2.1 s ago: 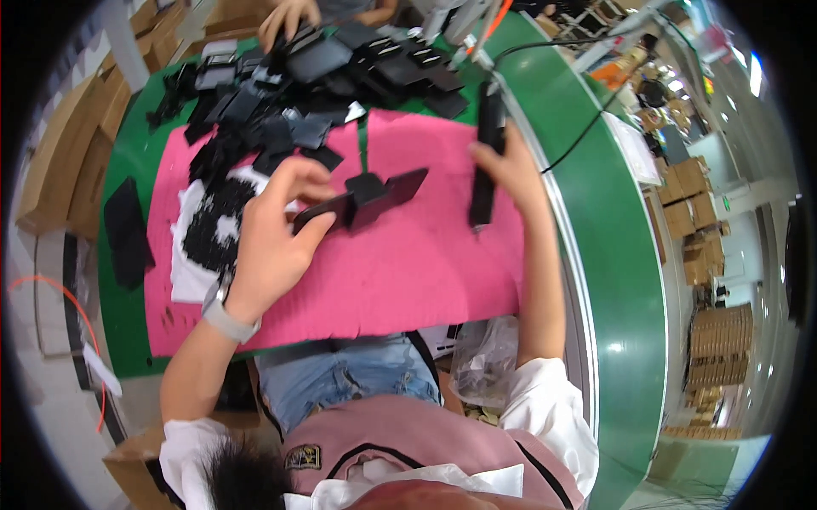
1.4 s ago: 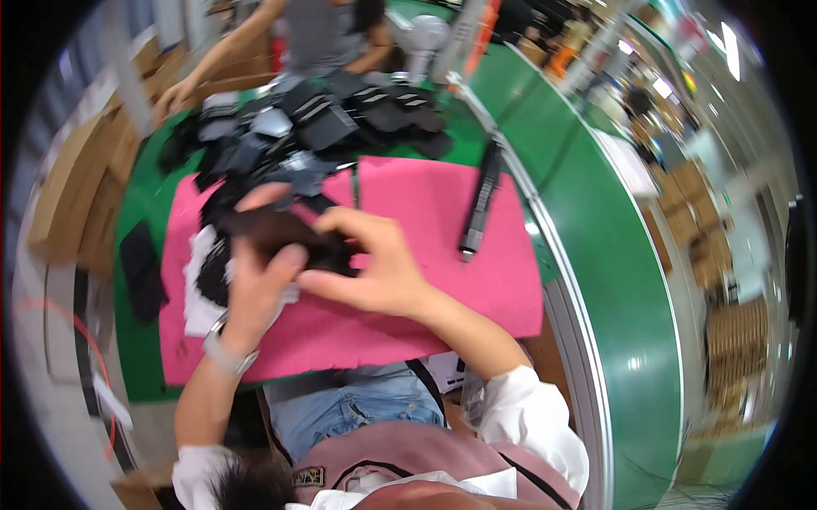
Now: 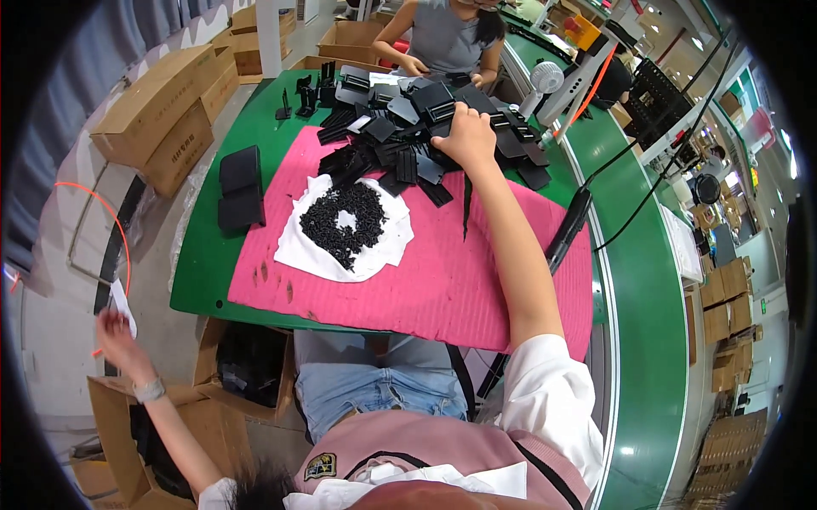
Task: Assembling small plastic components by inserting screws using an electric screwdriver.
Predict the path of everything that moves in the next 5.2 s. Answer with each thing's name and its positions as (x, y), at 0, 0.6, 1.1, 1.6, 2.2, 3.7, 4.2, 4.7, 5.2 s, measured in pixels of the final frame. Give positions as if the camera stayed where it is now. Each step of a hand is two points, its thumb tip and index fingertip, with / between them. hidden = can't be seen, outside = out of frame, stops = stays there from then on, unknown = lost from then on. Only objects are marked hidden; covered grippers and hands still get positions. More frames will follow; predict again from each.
black electric screwdriver: (568, 229) (568, 229) (568, 229) (568, 229) (568, 229) (592, 221) (572, 225) (563, 218) (569, 209)
black hinged plastic stand: (447, 110) (397, 168) (397, 182) (414, 205) (447, 258) stops
small black ribbed plate: hidden hidden (455, 158) (426, 201) (453, 254) stops
tiny black screw: hidden hidden hidden hidden hidden (440, 255) (437, 259) (457, 244) hidden
left hand: (101, 322)/(106, 311) (386, 153)/(392, 144) (386, 168)/(395, 161) (407, 194)/(415, 186) (334, 204)/(330, 192) (430, 245)/(433, 251) (433, 256)/(436, 255) (430, 262)/(432, 261) (423, 258)/(427, 253)
right hand: (438, 140)/(463, 109) (424, 198)/(440, 161) (459, 175)/(461, 161) (445, 224)/(442, 203) (468, 274)/(467, 255) (667, 257)/(647, 178) (625, 285)/(611, 202) (621, 239)/(592, 178) (612, 213)/(579, 165)

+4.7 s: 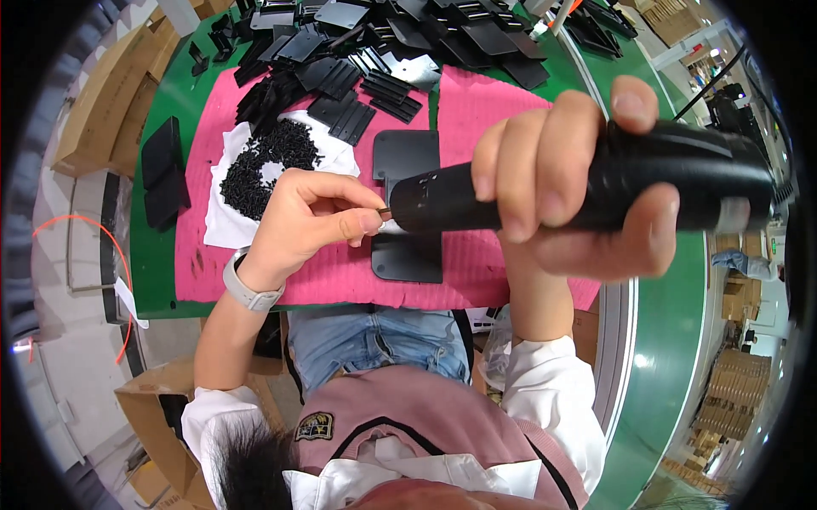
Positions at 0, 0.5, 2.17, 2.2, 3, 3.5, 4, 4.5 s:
black electric screwdriver: (574, 185) (586, 150) (623, 175) (622, 177) (561, 179) (538, 111) (471, 75) (462, 132)
left hand: (374, 218)/(379, 212) (371, 207)/(377, 198) (379, 196)/(383, 185) (380, 196)/(385, 185) (379, 206)/(387, 197) (381, 185)/(373, 167) (387, 194)/(379, 184) (393, 192)/(382, 182)
right hand: (683, 222)/(637, 88) (666, 160)/(600, 56) (626, 188)/(584, 102) (643, 195)/(602, 107) (652, 194)/(610, 112) (530, 106)/(481, 51) (371, 141)/(390, 89) (370, 177)/(390, 111)

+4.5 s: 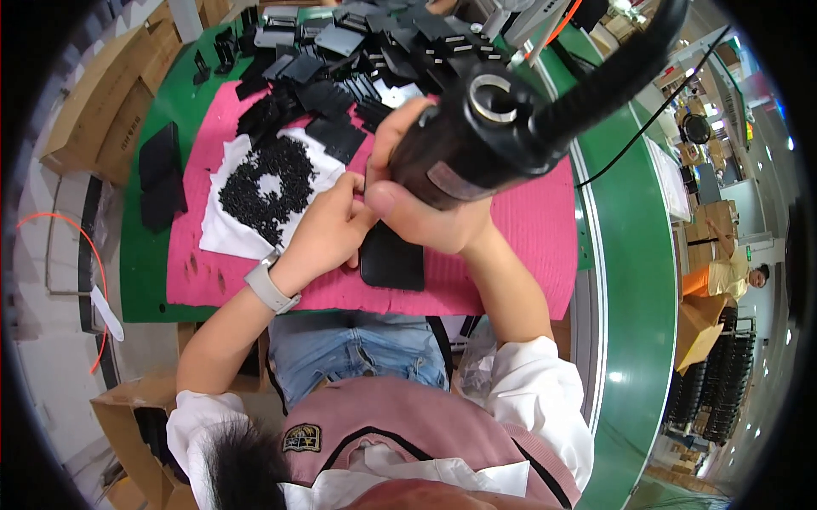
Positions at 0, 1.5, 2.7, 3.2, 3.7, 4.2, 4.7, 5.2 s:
black electric screwdriver: (453, 153) (545, 169) (545, 169) (545, 169) (545, 169) (544, 183) (533, 165) (565, 166)
black hinged plastic stand: (391, 236) (93, 382) hidden hidden hidden hidden hidden hidden
black hinged plastic stand: hidden hidden (327, 154) (329, 171) (351, 204) (368, 207) stops
small black ribbed plate: hidden hidden hidden (374, 126) (358, 203) (373, 200) stops
left hand: (379, 210)/(369, 201) (84, 395)/(81, 378) (314, 136)/(312, 108) (312, 148)/(319, 133) (352, 191)/(353, 163) (250, 175)/(244, 168) (268, 157)/(262, 159) (359, 202)/(360, 195)
right hand: (375, 187)/(392, 135) (435, 102)/(444, 62) (371, 137)/(379, 101) (385, 120)/(368, 105) (372, 180)/(369, 155) (546, 156)/(561, 147) (531, 151)/(532, 138) (662, 196)/(590, 67)

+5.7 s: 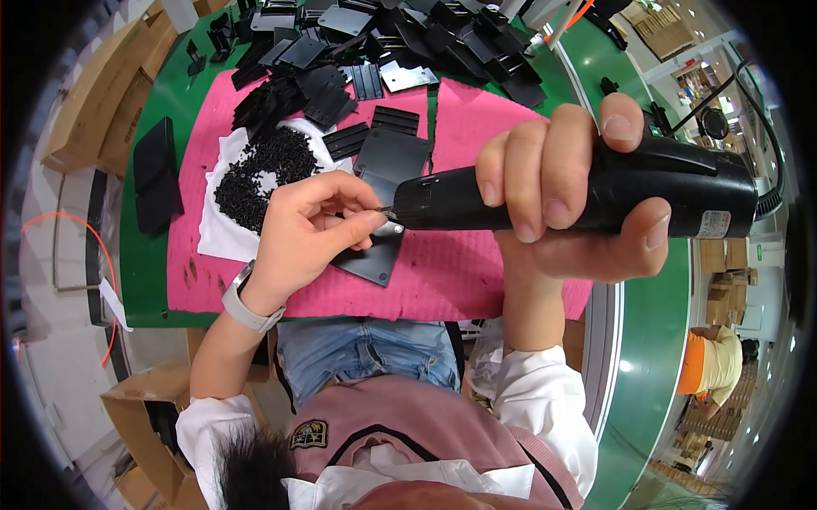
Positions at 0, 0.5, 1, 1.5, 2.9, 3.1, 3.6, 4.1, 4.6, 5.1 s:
black electric screwdriver: (574, 194) (560, 181) (558, 139) (539, 130) (545, 142) (529, 116) (451, 78) (439, 82) (417, 112) (568, 171)
black hinged plastic stand: (380, 204) (380, 204) (380, 204) (380, 204) (380, 204) (381, 206) (381, 210) (383, 215) (379, 218) (422, 209)
left hand: (375, 220)/(375, 207) (376, 225)/(372, 212) (349, 197)/(351, 183) (359, 201)/(360, 193) (364, 210)/(354, 163) (356, 188)/(343, 165) (359, 195)/(343, 173) (358, 197)/(338, 181) (358, 190)/(340, 180) (387, 226)/(369, 210)
right hand: (673, 241)/(630, 124) (642, 195)/(574, 85) (548, 123)/(498, 66) (451, 151)/(445, 108) (619, 112)/(553, 57) (533, 99)/(472, 53) (361, 109)/(368, 83) (341, 126)/(353, 110) (338, 171)/(343, 105) (529, 173)/(563, 133)

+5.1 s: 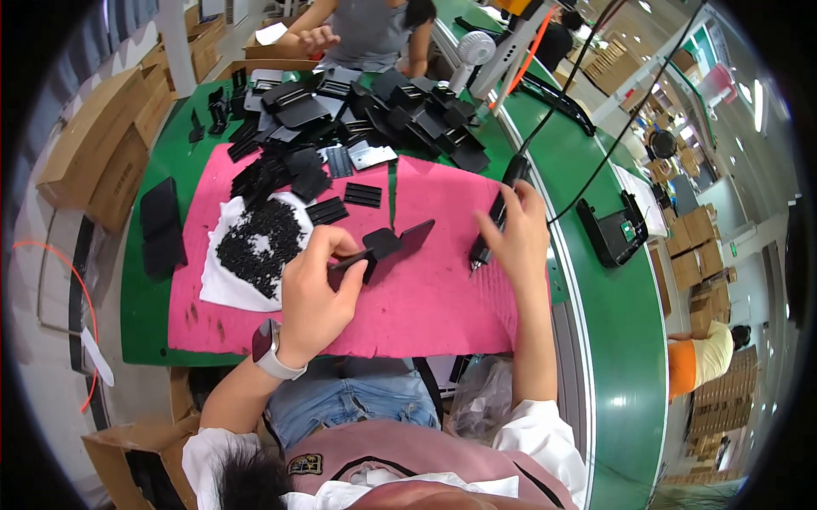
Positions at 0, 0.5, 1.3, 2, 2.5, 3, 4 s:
black hinged plastic stand: (383, 252) (344, 286) hidden hidden hidden hidden hidden
black hinged plastic stand: (295, 102) (295, 102) (276, 106) (253, 224) (325, 232) (327, 232) (326, 240)
small black ribbed plate: (363, 195) (363, 195) (363, 195) (363, 194) (364, 193) (341, 242) (334, 237)
left hand: (358, 267)/(344, 253) (326, 289)/(319, 252) (136, 508)/(138, 506) (244, 262)/(246, 223) (308, 228)/(316, 208) (322, 243)/(325, 214) (316, 235)/(326, 221)
right hand: (469, 220)/(493, 182) (352, 327)/(363, 288) (294, 113)/(308, 82) (296, 264)/(309, 198) (374, 196)/(373, 180) (354, 224)/(346, 216) (345, 256)/(348, 229)

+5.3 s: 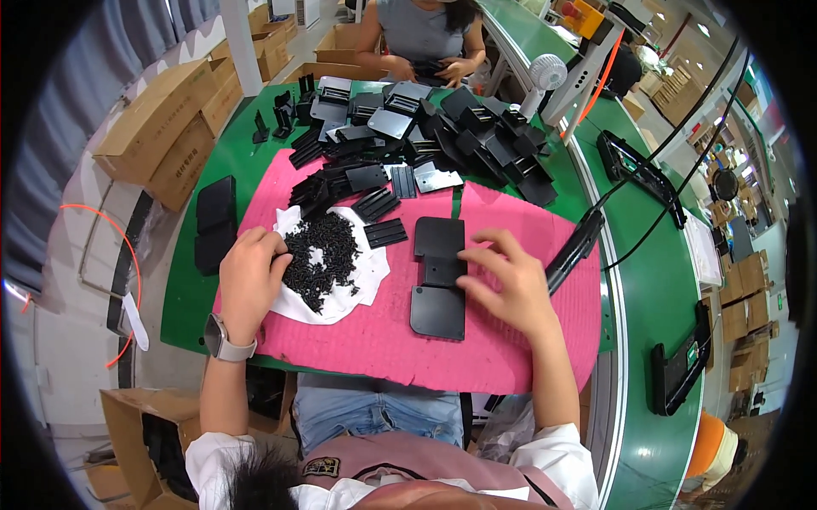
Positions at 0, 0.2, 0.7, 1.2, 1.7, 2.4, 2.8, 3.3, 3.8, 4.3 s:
black electric screwdriver: (574, 251) (562, 262) (557, 250) (580, 240) (571, 254) (550, 261) (531, 246) (534, 254) (528, 259) (566, 228)
left hand: (290, 259)/(277, 254) (284, 243)/(274, 244) (283, 238)/(279, 236) (328, 219)/(337, 226) (407, 274)/(414, 279) (411, 294)/(413, 285) (410, 297)/(411, 286) (409, 296)/(410, 283) (407, 297)/(408, 285) (400, 275)/(402, 255)
right hand: (471, 278)/(477, 256) (559, 242)/(573, 232) (563, 232)/(565, 229) (597, 242)/(562, 183) (666, 249)/(619, 185) (628, 276)/(569, 210) (593, 235)/(531, 186) (609, 240)/(564, 191) (600, 249)/(554, 199) (611, 213)/(561, 172)

